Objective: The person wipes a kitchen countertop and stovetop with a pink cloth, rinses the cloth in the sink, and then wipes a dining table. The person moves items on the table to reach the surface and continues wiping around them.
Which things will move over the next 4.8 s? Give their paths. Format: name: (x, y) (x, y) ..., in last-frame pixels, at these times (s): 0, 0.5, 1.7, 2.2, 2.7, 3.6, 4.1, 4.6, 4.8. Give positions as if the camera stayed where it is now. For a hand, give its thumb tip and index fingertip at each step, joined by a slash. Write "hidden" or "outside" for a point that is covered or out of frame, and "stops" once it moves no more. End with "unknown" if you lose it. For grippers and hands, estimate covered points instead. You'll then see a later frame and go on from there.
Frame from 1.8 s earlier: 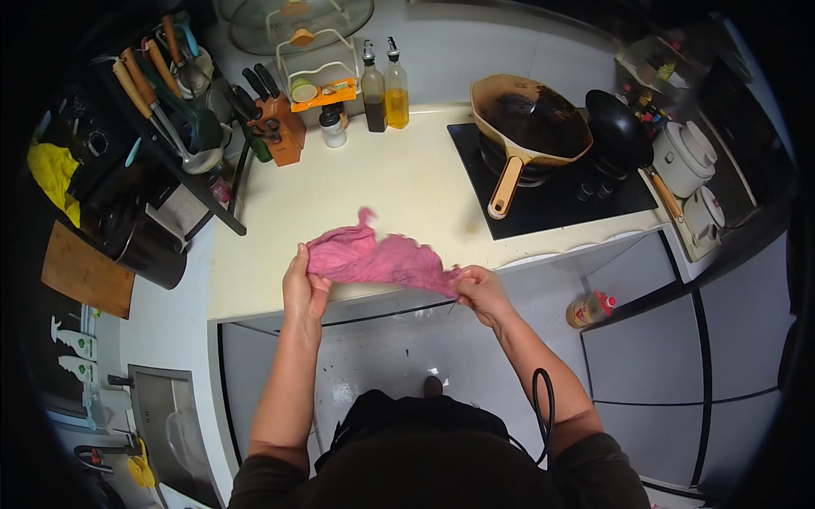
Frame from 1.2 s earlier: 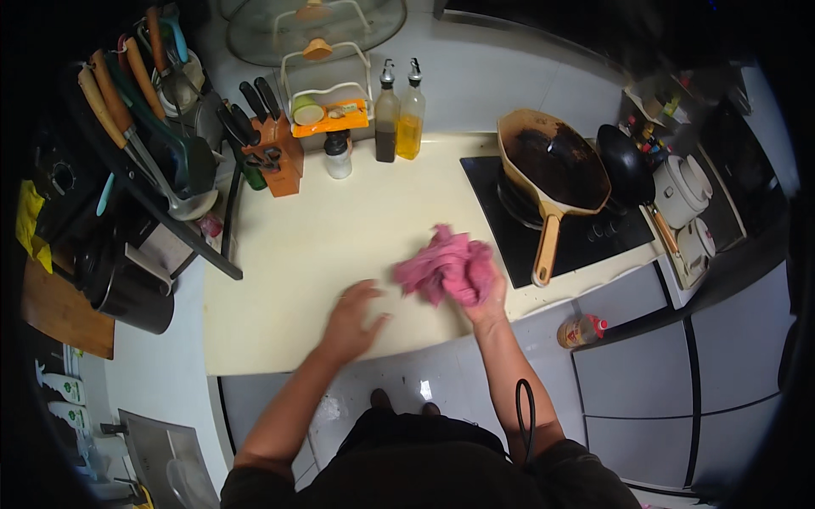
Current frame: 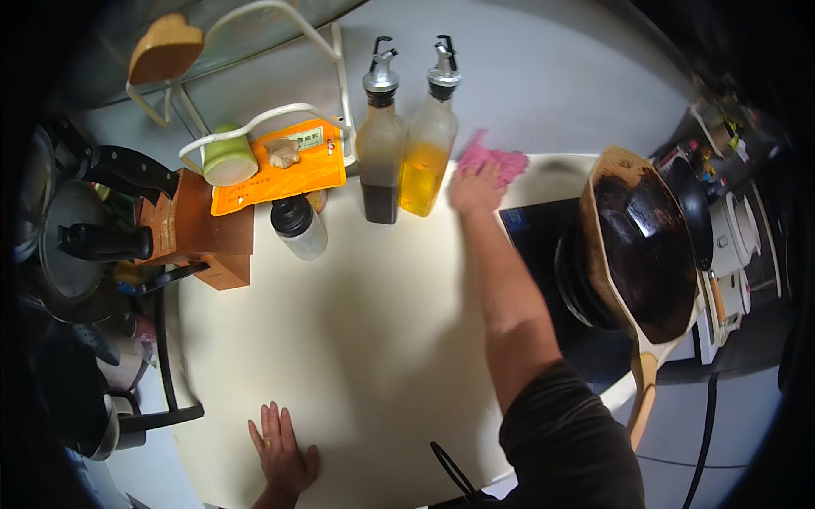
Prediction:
pink cloth: (492, 163) (483, 206) (516, 401) (509, 348) (655, 346) (615, 365) (522, 418) (414, 482) (499, 392)
left hand: (312, 451)/(282, 413) (313, 445)/(283, 410) (303, 430)/(281, 398) (286, 425)/(269, 395) (446, 508)/(460, 507) (515, 437)/(540, 435) (471, 453)/(502, 446) (442, 467)/(467, 453) (399, 494)/(426, 480)
right hand: (461, 171)/(479, 162) (469, 201)/(486, 186) (536, 400)/(538, 384) (507, 358)/(510, 345) (646, 347)/(654, 345) (600, 383)/(607, 366) (542, 419)/(533, 404) (464, 484)/(444, 472) (515, 383)/(497, 374)

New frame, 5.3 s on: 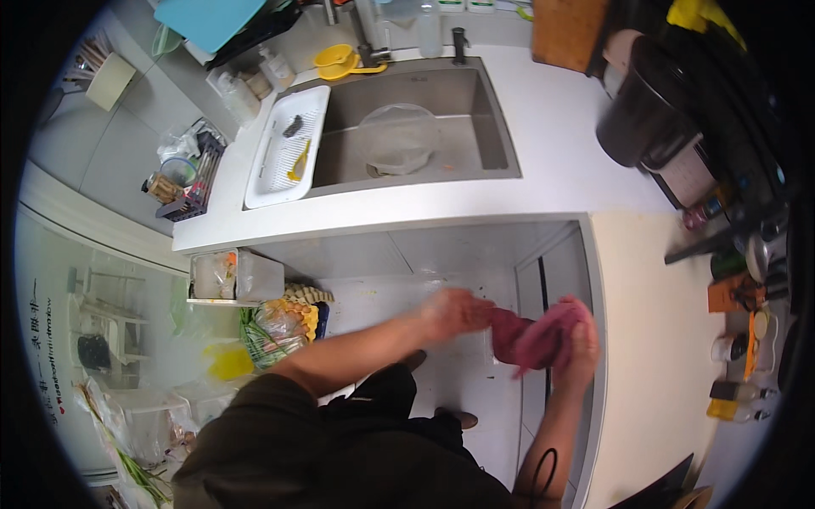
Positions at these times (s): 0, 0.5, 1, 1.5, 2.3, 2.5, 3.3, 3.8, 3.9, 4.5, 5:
pink cloth: (541, 337) (509, 340) (487, 335) (570, 466) outside outside outside outside outside outside outside
left hand: (471, 289)/(494, 305) (144, 264)/(155, 262) (360, 288)/(379, 278) (594, 420)/(593, 425) (580, 488)/(577, 489) (578, 482)/(576, 481) outside outside outside outside outside
right hand: (577, 325)/(574, 304) (530, 318)/(526, 308) (513, 324)/(501, 312) (556, 506)/(560, 495) outside outside outside outside outside outside outside

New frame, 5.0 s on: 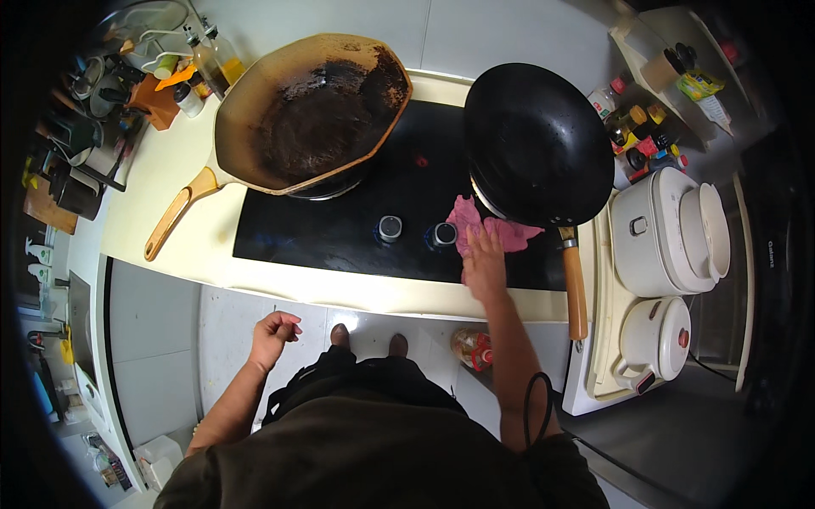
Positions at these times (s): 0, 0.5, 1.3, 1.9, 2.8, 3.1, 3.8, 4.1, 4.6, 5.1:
pink cloth: (488, 229) (450, 185) (416, 112) (393, 88) (410, 88) (427, 102) (472, 145) (423, 195) (423, 209) (367, 214)
left hand: (289, 324)/(297, 323) (243, 324)/(250, 323) (228, 328)/(231, 326) (256, 386)/(252, 377) (258, 388)/(254, 380) (266, 377)/(269, 378) (239, 383)/(242, 383) (243, 376)/(246, 378) (229, 363)/(232, 363) (235, 372)/(239, 372)
right hand: (466, 251)/(471, 228) (423, 203)/(438, 185) (390, 125)/(403, 108) (354, 100)/(353, 95) (368, 102)/(375, 88) (379, 136)/(377, 123) (421, 160)/(431, 143) (357, 212)/(367, 190) (360, 200)/(386, 180) (339, 225)/(353, 197)

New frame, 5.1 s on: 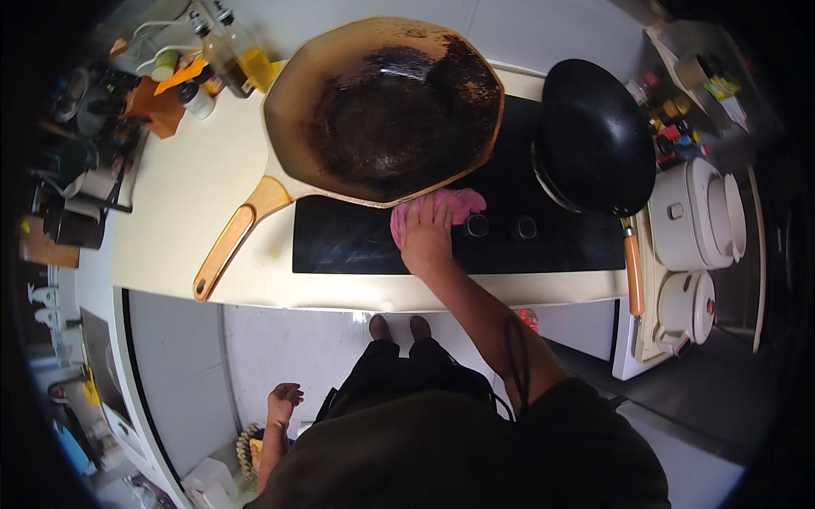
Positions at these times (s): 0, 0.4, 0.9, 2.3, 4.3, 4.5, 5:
pink cloth: (436, 210) (421, 217) (438, 257) (198, 174) (131, 371) (134, 374) (143, 367)
left hand: (294, 389)/(297, 387) (331, 419)/(333, 417) (335, 440)/(338, 438) (255, 464)/(259, 462) (147, 382)/(145, 376) (146, 380)/(149, 376) (138, 386)/(141, 381)
right hand: (407, 223)/(418, 193) (394, 254)/(396, 221) (455, 280)/(439, 254) (195, 174)/(194, 163) (81, 355)/(84, 348) (83, 352)/(86, 347) (142, 364)/(137, 363)

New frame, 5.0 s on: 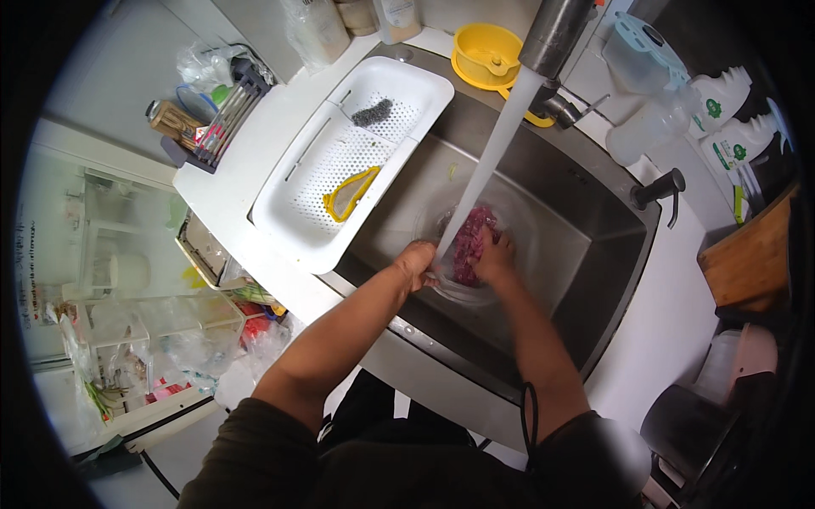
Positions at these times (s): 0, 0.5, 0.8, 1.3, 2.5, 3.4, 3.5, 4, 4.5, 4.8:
pink cloth: (474, 244) (466, 277) (462, 268) (467, 274) (457, 248) stops
white rectangular drain basket: (353, 163) (353, 163) (353, 163) (353, 163) (353, 163) (353, 153) (350, 148) (351, 171) (432, 240) (494, 270)
yellow-edged sponge: (350, 193) (350, 193) (350, 193) (362, 184) (385, 159) (411, 251) (419, 258) (498, 294) (483, 337) (533, 384)
steel wool scrubber: (372, 113) (372, 113) (372, 113) (372, 113) (399, 142) (446, 262) (457, 271) (525, 300) (504, 319) (568, 369)
left hand: (443, 244)/(449, 247) (463, 251)/(470, 259) (459, 250)/(465, 249) (353, 192)/(345, 181) (391, 151)/(382, 141) (346, 246)/(342, 226) (324, 239)/(327, 215) (287, 208)/(301, 197) (376, 258)/(393, 255) (440, 289)/(463, 281)
right hand: (477, 250)/(487, 233) (475, 251)/(471, 255) (475, 254)/(476, 249) (478, 264)/(480, 257) (453, 259)/(433, 261) (449, 245)/(456, 231) (459, 252)/(463, 237) (530, 282)/(526, 271) (503, 286)/(488, 282) (561, 343)/(551, 324)

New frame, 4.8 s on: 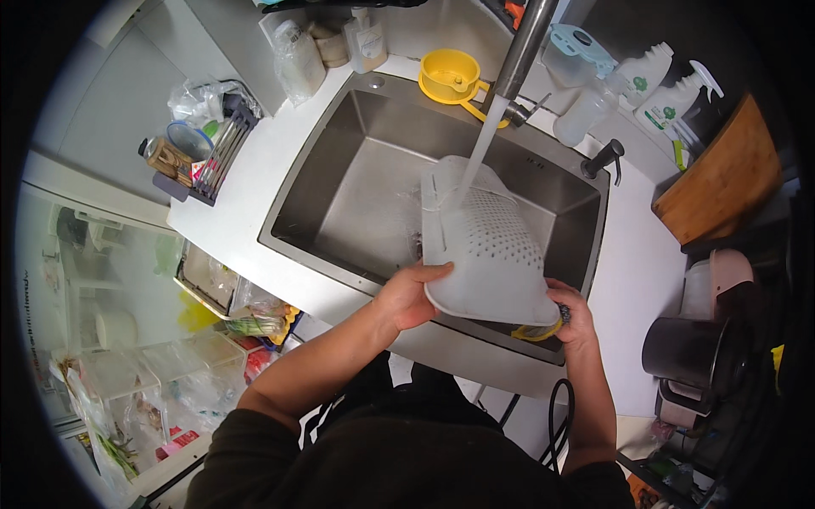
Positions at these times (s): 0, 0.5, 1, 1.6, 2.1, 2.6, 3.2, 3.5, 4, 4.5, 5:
white rectangular drain basket: (484, 244) (512, 259) (519, 228) (468, 228) (427, 224) (421, 229) (388, 184) (319, 201) (289, 192) (325, 220) (320, 216)
yellow-edged sponge: (537, 331) (553, 346) (521, 317) (475, 297) (436, 294) (394, 224) (484, 231) (516, 233) (500, 142) (416, 278) (394, 272)
steel wool scrubber: (562, 313) (560, 331) (548, 292) (495, 284) (467, 283) (418, 220) (524, 234) (531, 207) (484, 226) (428, 249) (399, 254)
left hand: (447, 265)/(461, 259) (490, 253)/(499, 245) (469, 239)/(475, 225) (421, 277)/(434, 249) (363, 230)/(370, 228) (356, 241)/(360, 233) (292, 185)/(300, 165) (209, 209)/(218, 179) (162, 252)/(166, 226) (223, 301)/(223, 278) (243, 303)/(240, 281)
right hand: (550, 294)/(538, 282) (550, 311)/(542, 306) (558, 261)/(532, 270) (492, 256)/(486, 255) (469, 250)/(455, 253) (418, 239)/(419, 218) (523, 244)/(526, 237) (522, 210)/(529, 197) (515, 114)/(534, 97) (430, 216)/(416, 226) (384, 212)/(389, 210)

